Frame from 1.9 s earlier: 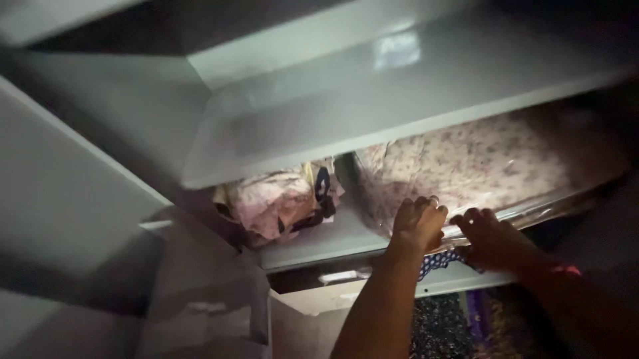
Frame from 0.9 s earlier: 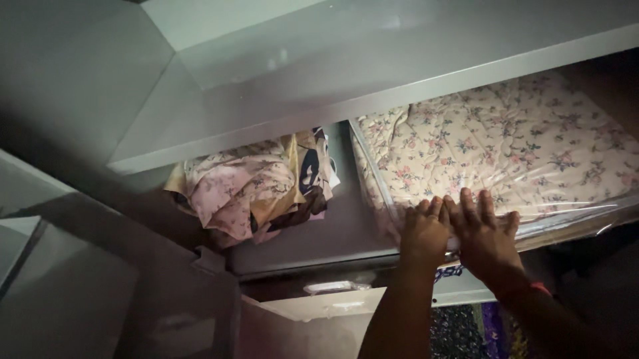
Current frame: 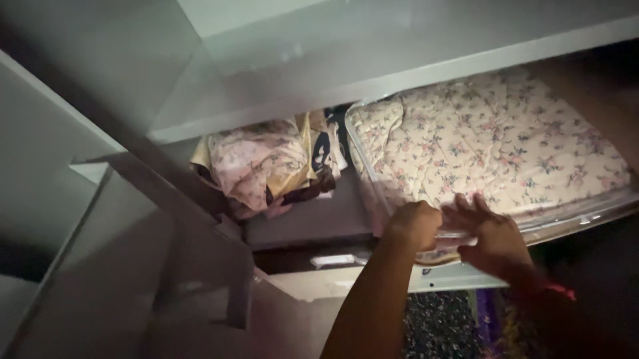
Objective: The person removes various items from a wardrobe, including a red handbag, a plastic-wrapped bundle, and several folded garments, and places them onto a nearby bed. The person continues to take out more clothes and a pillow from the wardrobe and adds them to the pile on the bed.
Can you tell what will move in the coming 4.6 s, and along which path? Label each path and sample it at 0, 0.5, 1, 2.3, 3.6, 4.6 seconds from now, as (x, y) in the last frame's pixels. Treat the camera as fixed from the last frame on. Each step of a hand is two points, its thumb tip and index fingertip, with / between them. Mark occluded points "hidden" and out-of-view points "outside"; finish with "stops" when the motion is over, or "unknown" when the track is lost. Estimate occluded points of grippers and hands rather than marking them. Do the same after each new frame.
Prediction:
plastic-wrapped floral bedding bundle: (486, 152) (475, 162) (483, 151) (546, 178) (454, 168) (470, 173)
left hand: (432, 243)/(423, 237) (419, 257)/(416, 255) (429, 242)/(429, 240) (478, 232)/(474, 213) (364, 150)/(365, 148) (369, 179)/(375, 170)
right hand: (465, 244)/(443, 219) (496, 222)/(490, 219) (491, 222)/(479, 230) (554, 212)/(539, 214) (420, 195)/(425, 122) (461, 170)/(441, 156)

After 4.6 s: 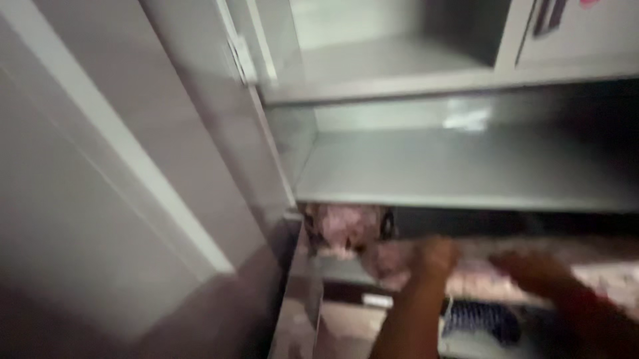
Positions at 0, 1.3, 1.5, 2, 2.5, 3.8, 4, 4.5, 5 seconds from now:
plastic-wrapped floral bedding bundle: (504, 271) (509, 271) (511, 274) (515, 282) (521, 286) hidden hidden hidden hidden
left hand: (436, 263)/(439, 257) (423, 277)/(421, 238) (424, 274)/(424, 240) (430, 249)/(432, 245) (438, 262)/(440, 258) outside unknown
right hand: (500, 268)/(486, 256) (497, 288)/(486, 223) (503, 294)/(492, 235) (511, 300)/(494, 236) (521, 302)/(518, 260) unknown

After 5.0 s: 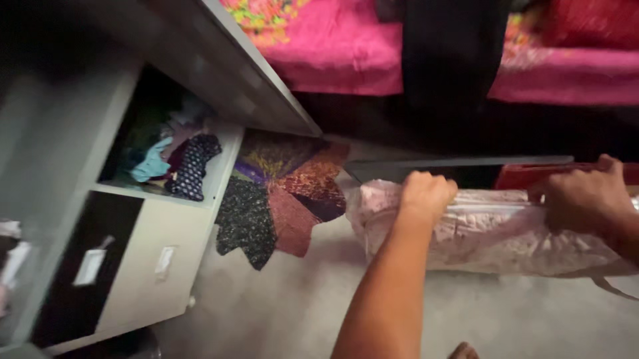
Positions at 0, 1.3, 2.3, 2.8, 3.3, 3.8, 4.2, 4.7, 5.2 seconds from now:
plastic-wrapped floral bedding bundle: (504, 229) (417, 261) (417, 261) hidden hidden hidden hidden hidden hidden
left hand: (439, 195)/(440, 196) (422, 205)/(427, 173) (234, 70)/outside outside outside outside outside outside outside
right hand: (555, 224)/(537, 202) (479, 221)/(467, 173) outside outside outside outside outside outside outside

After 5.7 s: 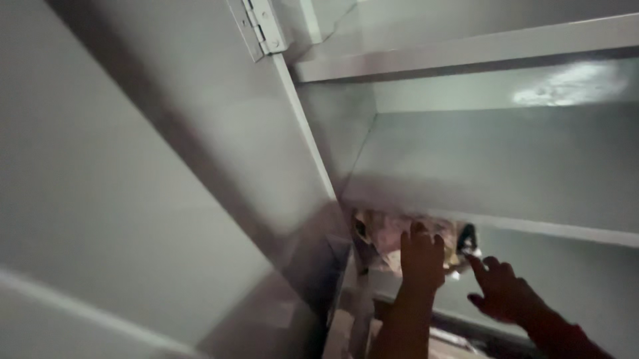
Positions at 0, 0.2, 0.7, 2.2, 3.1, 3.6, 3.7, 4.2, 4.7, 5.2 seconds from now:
folded white floral cloth: (407, 239) (407, 239) (406, 227) (464, 256) (561, 355) outside outside hidden hidden hidden
left hand: (446, 259)/(434, 234) (424, 247)/(419, 226) (413, 233)/(411, 219) (452, 242)/(406, 237) (511, 268)/(517, 272) (616, 204)/outside (638, 214)/outside outside unknown
right hand: (468, 295)/(470, 255) (453, 280)/(452, 239) (413, 246)/(417, 216) (485, 267)/(489, 279) (602, 336)/(570, 328) outside outside unknown

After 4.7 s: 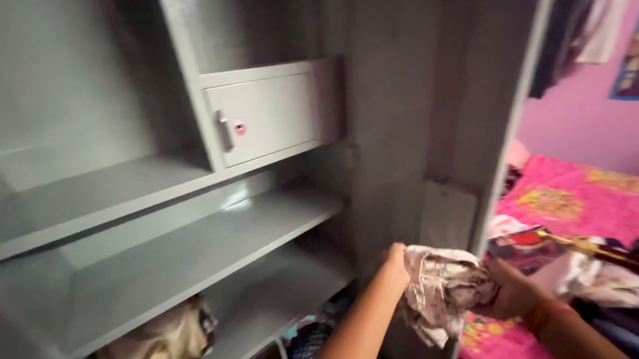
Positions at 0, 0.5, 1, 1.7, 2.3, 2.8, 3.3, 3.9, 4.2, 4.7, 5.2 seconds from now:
folded white floral cloth: (447, 289) (599, 343) outside outside outside outside outside outside outside hidden hidden
left hand: (406, 245)/(410, 246) (519, 285)/(521, 285) (616, 291)/(604, 289) outside outside outside outside outside (567, 228)/(563, 231) (444, 215)/(443, 218) (372, 221)/(370, 225)
right hand: (476, 264)/(469, 271) (613, 349)/(593, 338) outside outside outside outside outside outside (581, 219)/(570, 233) (454, 205)/(447, 220) (378, 210)/(374, 222)

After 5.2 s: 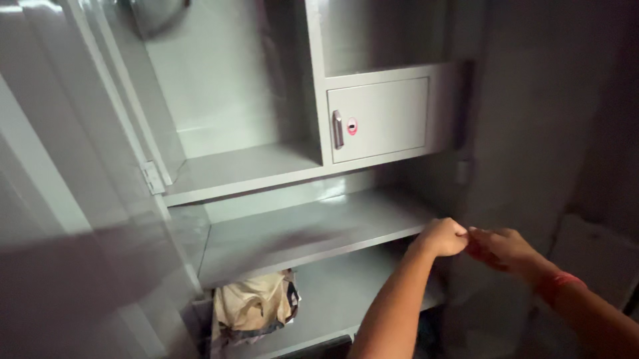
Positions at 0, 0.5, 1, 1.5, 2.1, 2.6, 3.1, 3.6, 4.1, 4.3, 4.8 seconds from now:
folded beige satin garment: (252, 301) (252, 301) (252, 301) (252, 301) (252, 301) (252, 301) (252, 301) (252, 276) (254, 280) stops
left hand: (465, 238)/(463, 242) (405, 233)/(406, 230) (375, 235)/(375, 238) (336, 247)/(334, 251) (305, 285)/(300, 279) (275, 282)/(253, 268) (264, 291)/(240, 271) (258, 301)/(251, 272) (257, 287)/(228, 275) (260, 284)/(223, 294) (247, 292)/(212, 286)
right hand: (475, 229)/(469, 241) (412, 224)/(407, 234) (376, 225)/(375, 239) (333, 238)/(335, 252) (298, 282)/(299, 287) (278, 308)/(275, 289) (261, 299)/(259, 273) (275, 284)/(263, 268) (280, 292)/(273, 283) (274, 299)/(278, 297) (284, 282)/(278, 281)

